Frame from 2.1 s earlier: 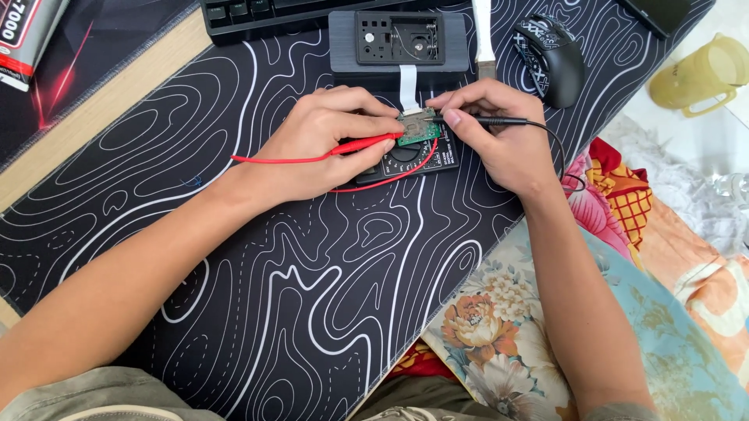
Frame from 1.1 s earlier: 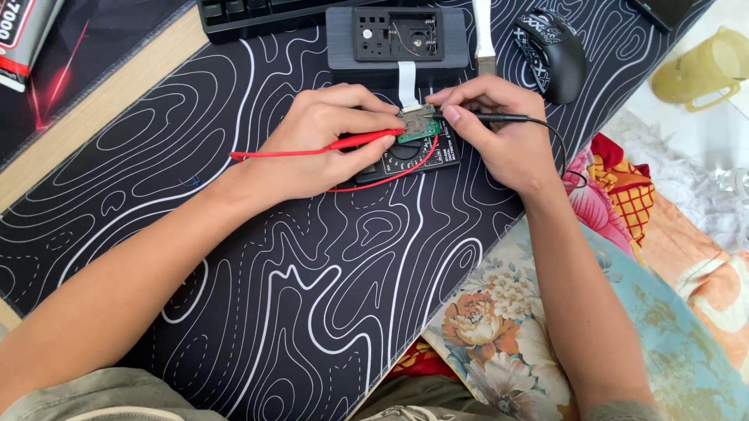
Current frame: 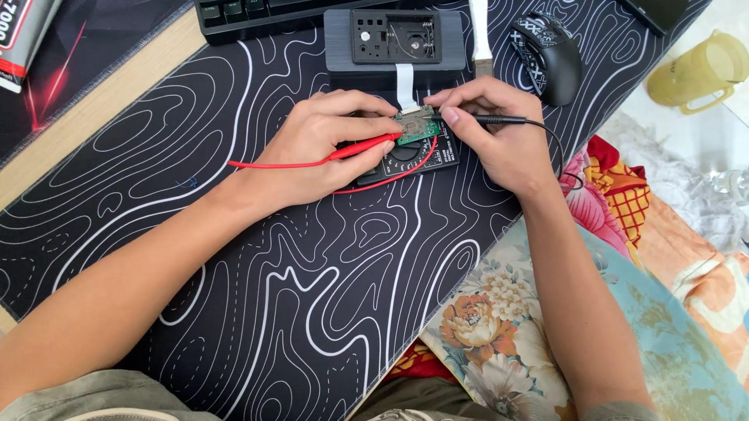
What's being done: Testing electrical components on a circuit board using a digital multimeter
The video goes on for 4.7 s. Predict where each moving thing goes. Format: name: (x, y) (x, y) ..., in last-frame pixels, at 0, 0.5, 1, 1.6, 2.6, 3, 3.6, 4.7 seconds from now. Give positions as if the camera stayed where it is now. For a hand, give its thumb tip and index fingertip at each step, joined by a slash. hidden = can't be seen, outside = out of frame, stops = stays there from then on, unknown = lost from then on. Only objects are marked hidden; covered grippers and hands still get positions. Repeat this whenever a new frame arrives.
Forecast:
black multimeter probe: (487, 118) (486, 119) (487, 119) (485, 120) (486, 119) (486, 118) (485, 119) (545, 149)
right hand: (444, 109)/(443, 110) (444, 109)/(444, 110) (444, 109)/(443, 110) (443, 109)/(442, 111) (444, 109)/(444, 109) (444, 109)/(443, 110) (444, 109)/(443, 110) (530, 124)/(500, 165)

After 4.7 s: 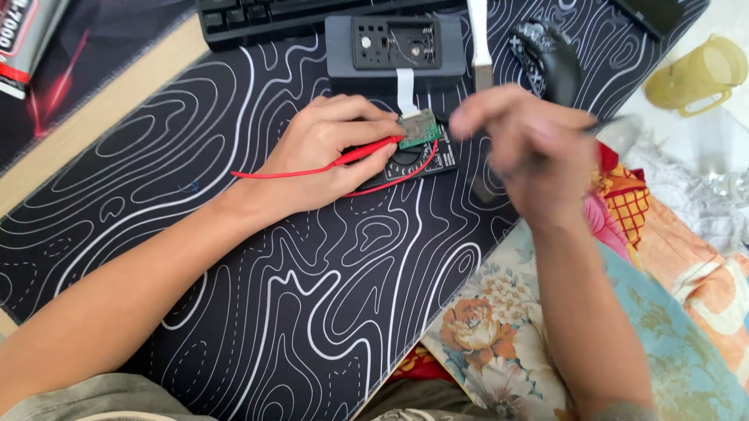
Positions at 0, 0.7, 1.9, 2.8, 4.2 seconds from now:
black multimeter probe: (544, 154) hidden (555, 154) (492, 95) (480, 99)
right hand: (530, 129)/(500, 170) outside/(722, 355) (592, 125)/(480, 166) (453, 100)/(451, 103) (442, 109)/(434, 103)

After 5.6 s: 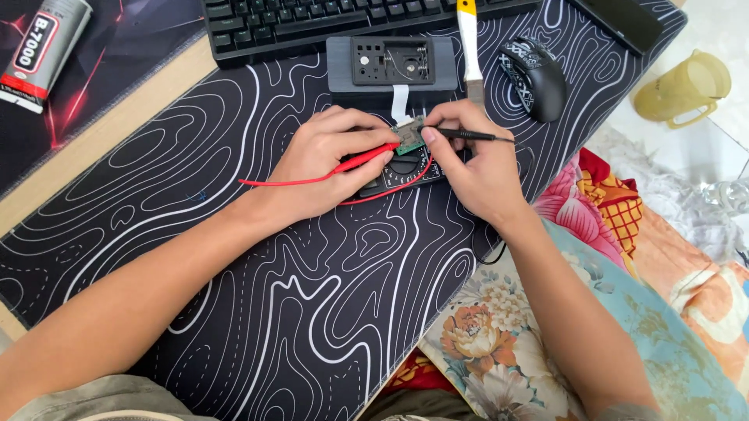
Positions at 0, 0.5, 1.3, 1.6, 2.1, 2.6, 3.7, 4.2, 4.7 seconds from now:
black multimeter probe: (460, 134) (456, 112) (461, 115) stops
right hand: (426, 129)/(425, 123) (417, 114)/(416, 112) (424, 117)/(422, 115) stops

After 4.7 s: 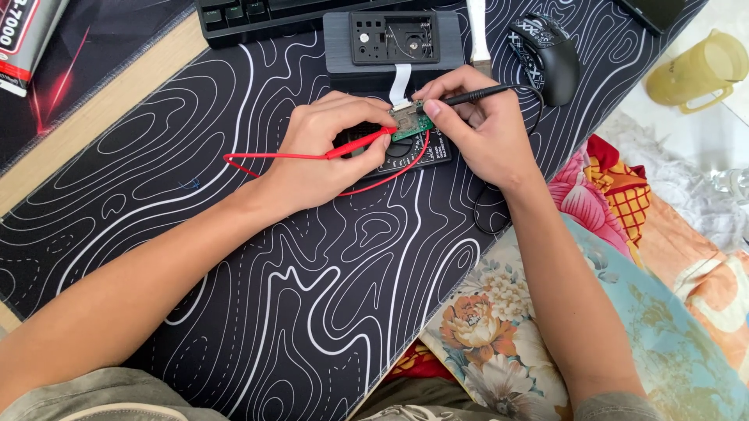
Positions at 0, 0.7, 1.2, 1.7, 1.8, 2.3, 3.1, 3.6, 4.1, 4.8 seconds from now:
red multimeter probe: (360, 143) (363, 144) (363, 145) (364, 147) (363, 147) (362, 147) (353, 134) (348, 121) (357, 128) (352, 125)

